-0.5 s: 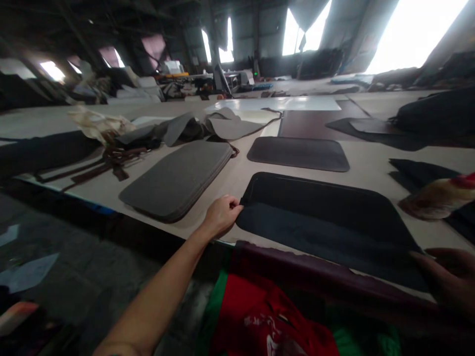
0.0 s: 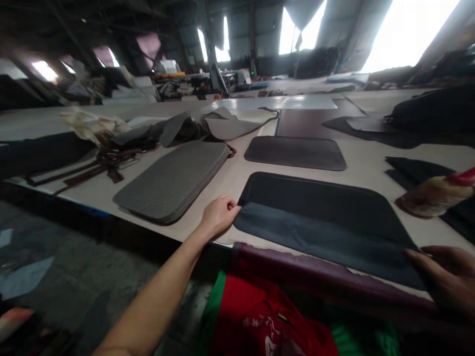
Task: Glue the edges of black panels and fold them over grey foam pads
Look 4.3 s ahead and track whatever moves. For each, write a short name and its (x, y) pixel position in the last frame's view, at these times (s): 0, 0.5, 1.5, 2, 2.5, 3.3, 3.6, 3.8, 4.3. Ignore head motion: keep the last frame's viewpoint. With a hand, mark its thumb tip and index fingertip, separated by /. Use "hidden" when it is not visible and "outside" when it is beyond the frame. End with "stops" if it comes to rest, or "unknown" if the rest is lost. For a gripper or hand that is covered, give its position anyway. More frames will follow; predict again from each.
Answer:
black fabric strip: (315, 238) (315, 242) (306, 234) (310, 240) stops
glue bottle with red nozzle: (432, 196) (432, 196) (432, 196) hidden hidden (271, 212) (263, 206) (261, 204) (259, 203)
left hand: (238, 207)/(235, 212) (234, 204)/(233, 198) (240, 237)/(248, 215) (235, 220)/(237, 204) (235, 217)/(237, 196) (241, 225)/(243, 205) (241, 225)/(244, 212) stops

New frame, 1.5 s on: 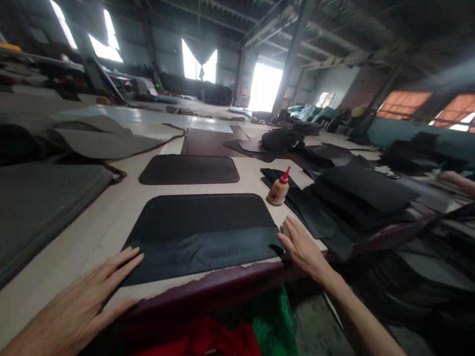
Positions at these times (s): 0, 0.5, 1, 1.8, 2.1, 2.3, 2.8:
glue bottle with red nozzle: (278, 191) hidden hidden (163, 247) (148, 244) (143, 244) (139, 244)
left hand: (130, 296)/(141, 259) (115, 278)/(121, 250) (110, 274)/(116, 241) (127, 279)/(129, 249) (128, 279)/(131, 259) stops

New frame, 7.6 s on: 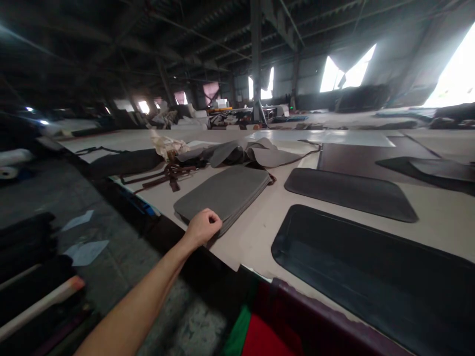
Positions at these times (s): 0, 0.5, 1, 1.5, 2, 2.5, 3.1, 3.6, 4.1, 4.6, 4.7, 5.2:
grey foam pad: (224, 192) (220, 190) (203, 184) (219, 216) (218, 217) (337, 221) (416, 283) (419, 285) (401, 279) (389, 278) (387, 273) (389, 281)
left hand: (218, 221)/(218, 226) (208, 209)/(207, 213) (206, 217)/(201, 214) (187, 239)/(178, 238) (187, 243)/(189, 245) (251, 204)/(248, 199) (291, 224)/(283, 220) (294, 226)/(283, 221) (293, 228)/(284, 222) (296, 218)/(291, 221) (296, 215)/(292, 218) (291, 228)/(286, 230)

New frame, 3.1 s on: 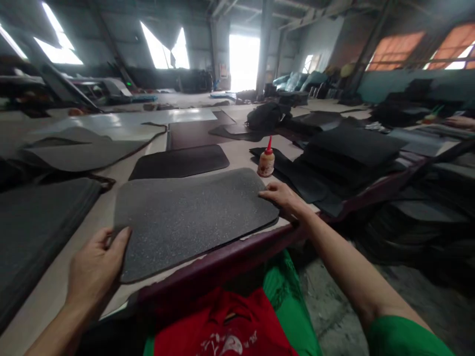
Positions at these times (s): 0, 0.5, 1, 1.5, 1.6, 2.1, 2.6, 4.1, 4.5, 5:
grey foam pad: (194, 218) (200, 216) (196, 218) (204, 218) (204, 215) (210, 218) (208, 217) (269, 168) stops
left hand: (130, 230)/(126, 230) (136, 229)/(128, 231) (137, 231)/(131, 230) (126, 222)/(129, 227) (125, 218)/(128, 223) (141, 232)/(139, 237) (139, 236)/(135, 230) unknown

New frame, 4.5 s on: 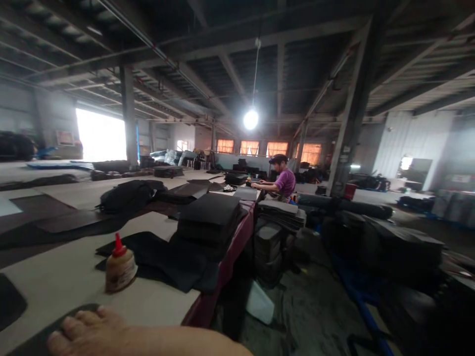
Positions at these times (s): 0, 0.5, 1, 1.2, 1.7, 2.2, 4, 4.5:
grey foam pad: (48, 336) (48, 336) hidden hidden hidden hidden outside outside

